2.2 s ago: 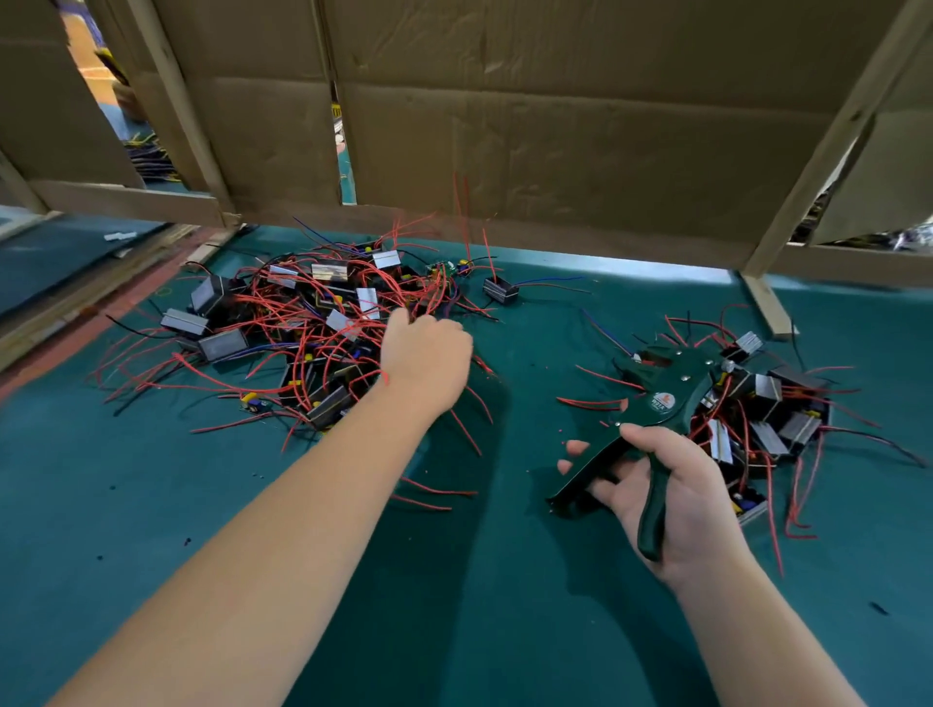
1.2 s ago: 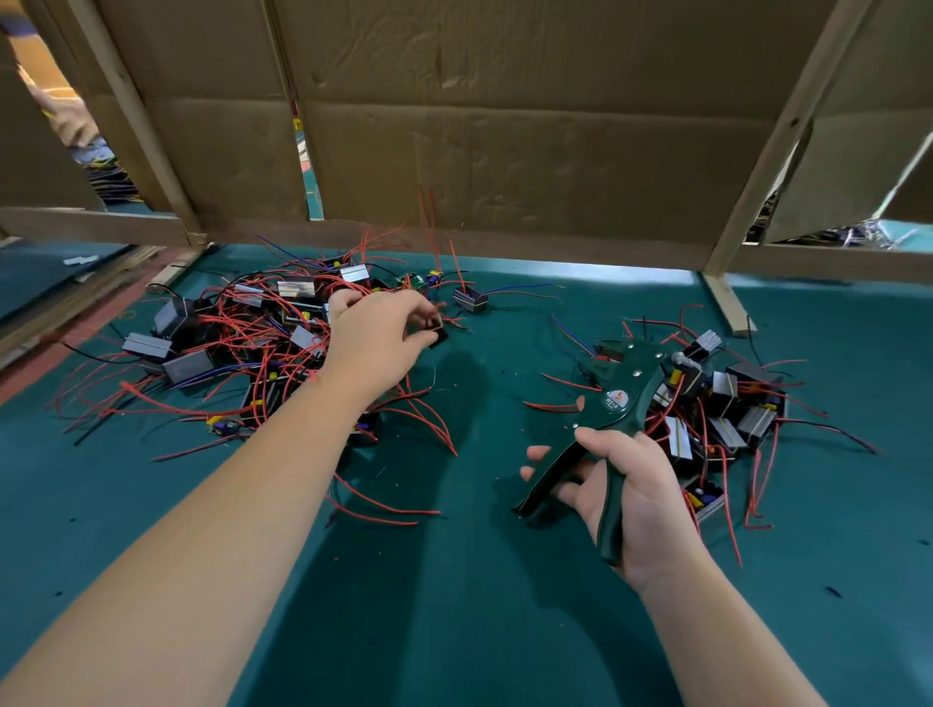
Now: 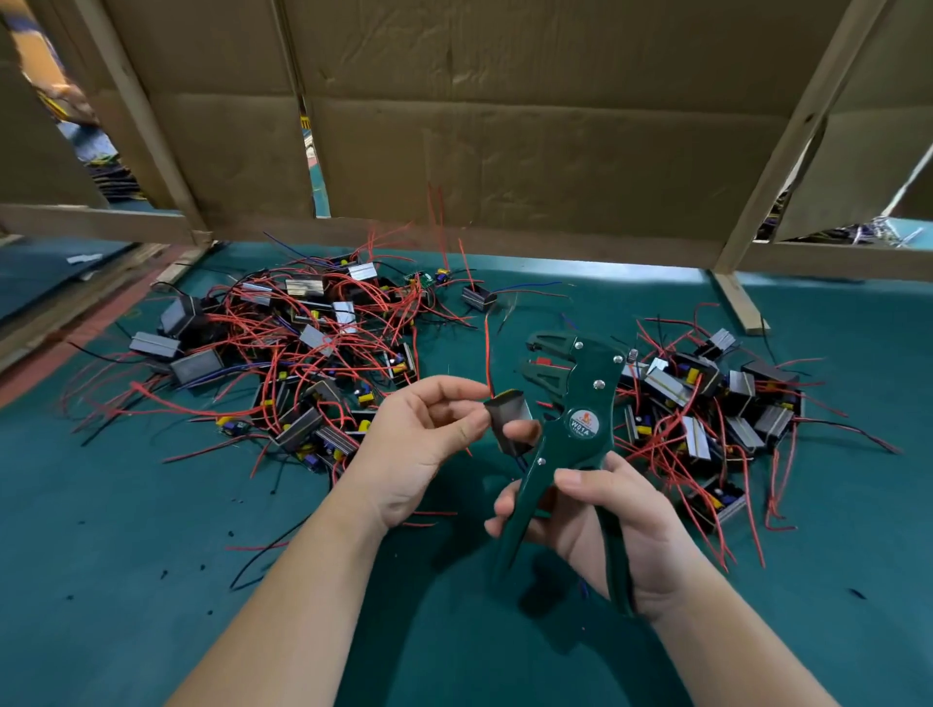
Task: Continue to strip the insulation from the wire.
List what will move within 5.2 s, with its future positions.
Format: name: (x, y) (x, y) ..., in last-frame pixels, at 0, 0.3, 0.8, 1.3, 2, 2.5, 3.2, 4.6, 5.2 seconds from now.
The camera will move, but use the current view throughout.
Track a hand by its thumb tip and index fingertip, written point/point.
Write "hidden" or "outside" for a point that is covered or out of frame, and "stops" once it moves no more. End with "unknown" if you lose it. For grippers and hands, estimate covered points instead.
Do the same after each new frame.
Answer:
green wire stripper: (582, 426) (584, 425) (580, 420) (548, 442) (612, 411) (620, 411) (602, 417) (598, 417) (618, 406)
grey module with red, black and blue wires: (507, 413) (506, 427) (521, 412) (487, 436) (529, 413) (534, 415) (523, 427) (503, 394) (472, 423)
left hand: (486, 424)/(489, 401) (476, 425)/(458, 397) (477, 414)/(465, 395) (462, 394)/(428, 380) (489, 401)/(457, 382) (535, 439)/(502, 381) (545, 452)/(503, 327) (511, 401)/(516, 362) (451, 417)/(492, 388)
right hand: (544, 483)/(492, 433) (543, 483)/(495, 435) (540, 467)/(501, 421) (514, 511)/(479, 452) (600, 461)/(517, 407) (627, 450)/(529, 399) (603, 453)/(512, 411) (614, 447)/(512, 413) (610, 437)/(535, 408)

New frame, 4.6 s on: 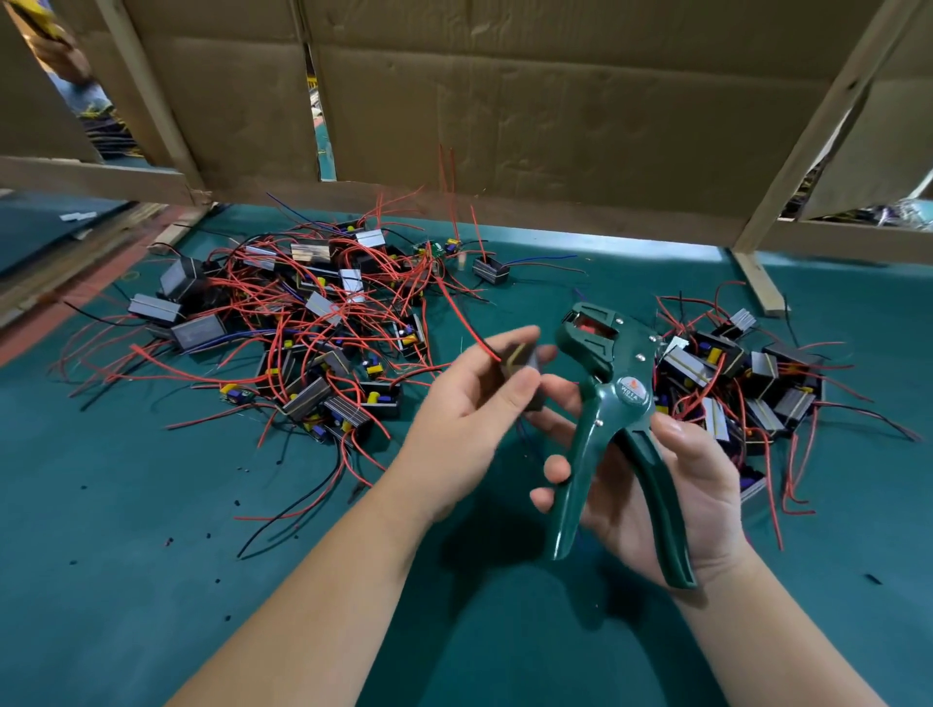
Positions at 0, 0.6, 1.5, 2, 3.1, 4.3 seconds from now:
green wire stripper: (628, 394) (649, 383) (631, 392) (579, 429) (591, 435) (591, 419)
grey module with red, black and blue wires: (522, 369) (489, 397) (441, 439) (456, 441) hidden hidden
left hand: (531, 376)/(536, 336) (465, 391)/(508, 362) (471, 346)/(477, 374) (489, 368)/(479, 395) (498, 375)/(495, 396) (489, 378)/(484, 408)
right hand: (648, 425)/(534, 388) (643, 415)/(557, 383) (573, 420)/(555, 390) (561, 449)/(495, 467) (564, 458)/(528, 493) (572, 416)/(544, 476)

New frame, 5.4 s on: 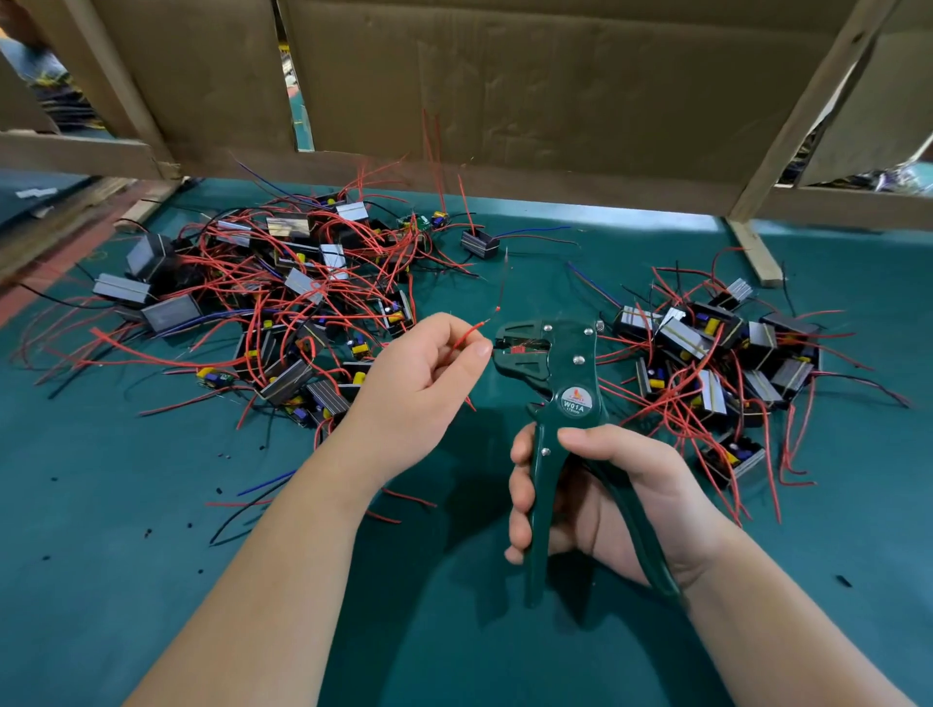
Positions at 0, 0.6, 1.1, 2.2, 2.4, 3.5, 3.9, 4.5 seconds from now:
green wire stripper: (574, 404) (578, 406) (575, 397) (673, 348) (675, 351) (607, 378) (592, 392) (589, 392)
grey module with red, black and blue wires: hidden hidden hidden hidden (470, 431) (541, 465) (530, 494) (543, 487)
left hand: (482, 342)/(484, 359) (484, 346)/(483, 360) (472, 346)/(467, 394) (509, 363)/(519, 395) (512, 335)/(519, 363) (459, 325)/(465, 342) (487, 361)/(474, 361) (460, 340)/(454, 372)
right hand: (557, 449)/(507, 463) (538, 447)/(518, 470) (540, 408)/(532, 460) (619, 378)/(569, 332) (624, 385)/(563, 348) (587, 447)/(523, 441) (579, 459)/(493, 468) (560, 449)/(518, 462)

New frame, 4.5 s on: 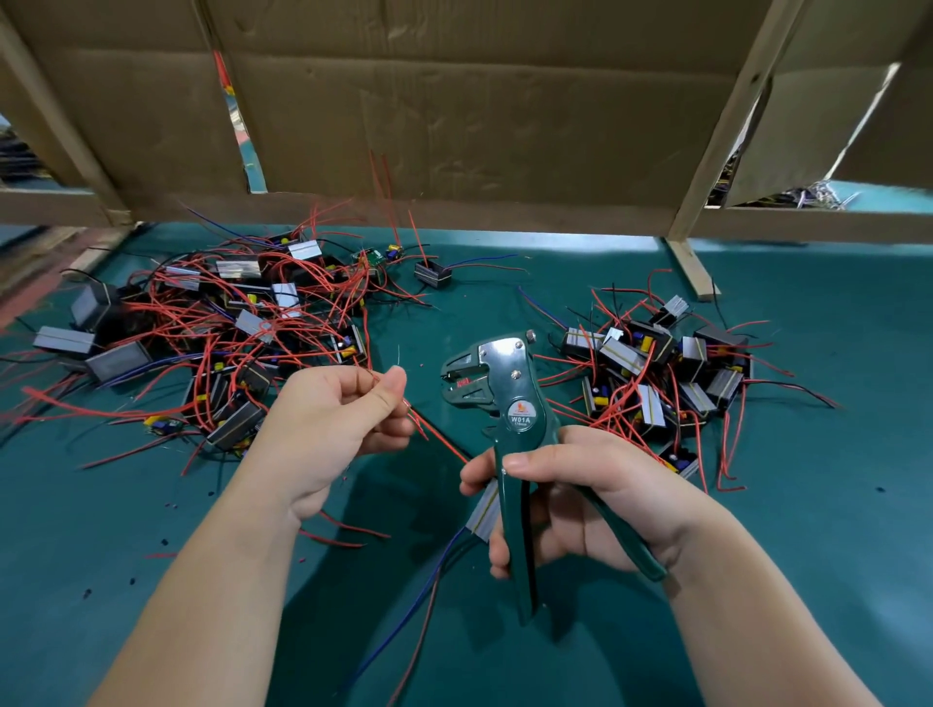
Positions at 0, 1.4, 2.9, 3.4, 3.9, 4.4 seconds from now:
green wire stripper: (522, 417) (557, 415) (544, 424) (545, 404) (566, 388) (555, 423)
grey module with red, black and blue wires: (485, 513) (525, 504) (536, 519) (534, 502) (563, 477) (557, 515)
left hand: (401, 374)/(399, 405) (411, 418)/(419, 422) (416, 366)/(401, 410) (383, 332)/(366, 385) (403, 441)/(405, 457) (371, 457)/(370, 473)
right hand: (495, 475)/(460, 490) (533, 462)/(509, 488) (526, 494)/(529, 489) (527, 471)/(518, 474) (553, 445)/(545, 458) (540, 472)/(539, 491)

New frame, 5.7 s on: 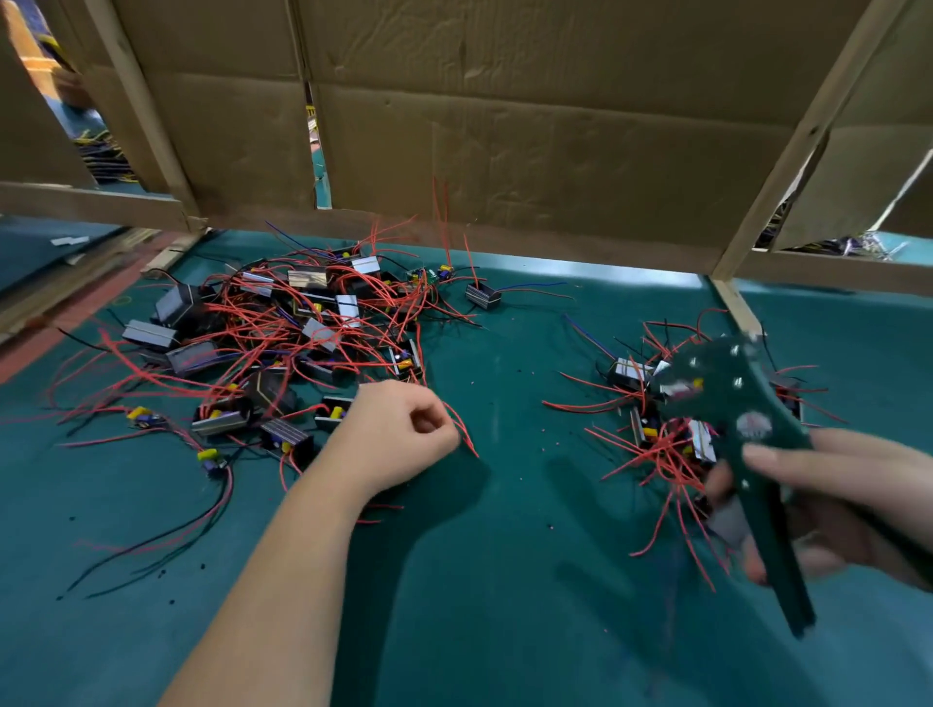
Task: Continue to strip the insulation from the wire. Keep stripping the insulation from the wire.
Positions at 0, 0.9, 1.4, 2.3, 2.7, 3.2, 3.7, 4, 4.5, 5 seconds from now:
green wire stripper: (752, 427) (726, 336) (613, 405) (609, 412) (603, 413) (622, 404) (597, 409) (595, 404) (597, 420) (590, 422)
grey module with red, black and blue wires: (726, 522) (695, 462) hidden hidden hidden hidden hidden hidden hidden hidden
grey module with red and black wires: hidden hidden (393, 430) (450, 454) (454, 489) hidden hidden hidden (450, 444) (442, 429)
left hand: (449, 432)/(441, 442) (367, 394)/(361, 380) (422, 423)/(398, 375) (467, 390)/(483, 394) (455, 431)/(477, 405) (519, 488)/(500, 494) (495, 415)/(484, 422) (524, 427)/(505, 433) (459, 368)/(468, 394) (460, 356)/(482, 389)
right hand: (772, 499)/(712, 502) (662, 373)/(666, 355) (588, 441)/(578, 425) (576, 456)/(538, 444) (607, 411)/(533, 435) (615, 411)/(550, 412) (587, 446)/(502, 426) (567, 447)/(503, 417) (578, 455)/(512, 426) (580, 419)/(508, 434)

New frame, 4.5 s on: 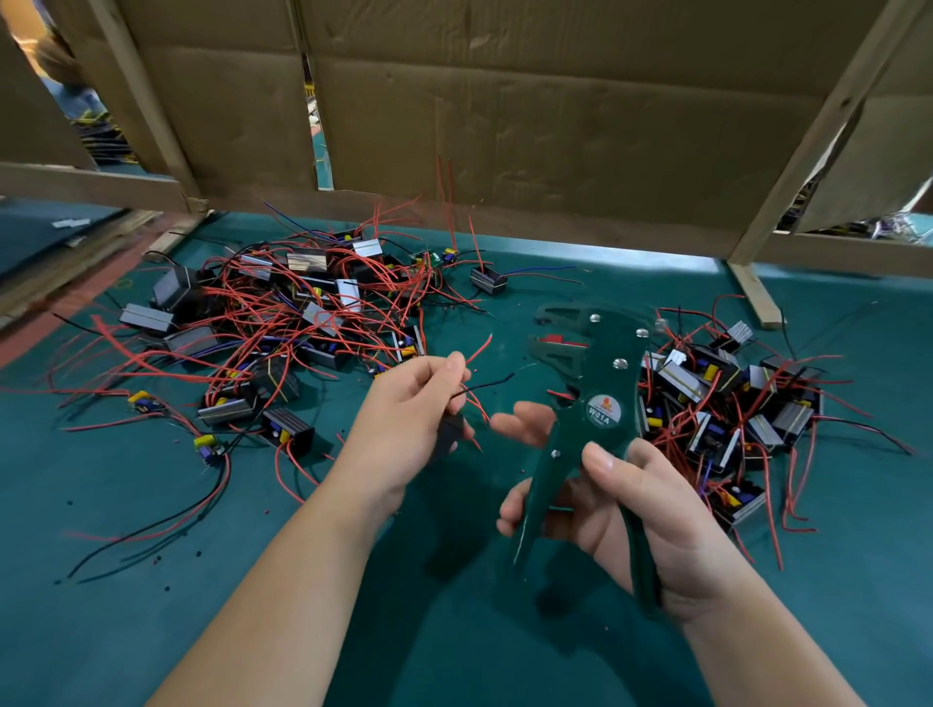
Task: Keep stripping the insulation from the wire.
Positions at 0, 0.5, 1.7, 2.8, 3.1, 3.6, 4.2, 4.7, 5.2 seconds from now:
green wire stripper: (602, 413) (594, 413) (567, 450) (609, 416) (570, 434) (562, 444) (562, 445) (574, 435) (661, 395)
left hand: (459, 356)/(468, 383) (458, 342)/(482, 377) (468, 388)/(447, 424) (454, 386)/(455, 412) (465, 367)/(462, 396) (478, 382)/(474, 404) (473, 385)/(469, 400) (463, 376)/(470, 397) (426, 349)/(426, 380)
right hand: (580, 450)/(512, 417) (584, 410)/(508, 425) (537, 477)/(504, 522) (583, 437)/(557, 476) (555, 481)/(516, 496) (548, 500)/(503, 513) (544, 491)/(509, 518) (525, 460)/(530, 505) (618, 420)/(594, 437)

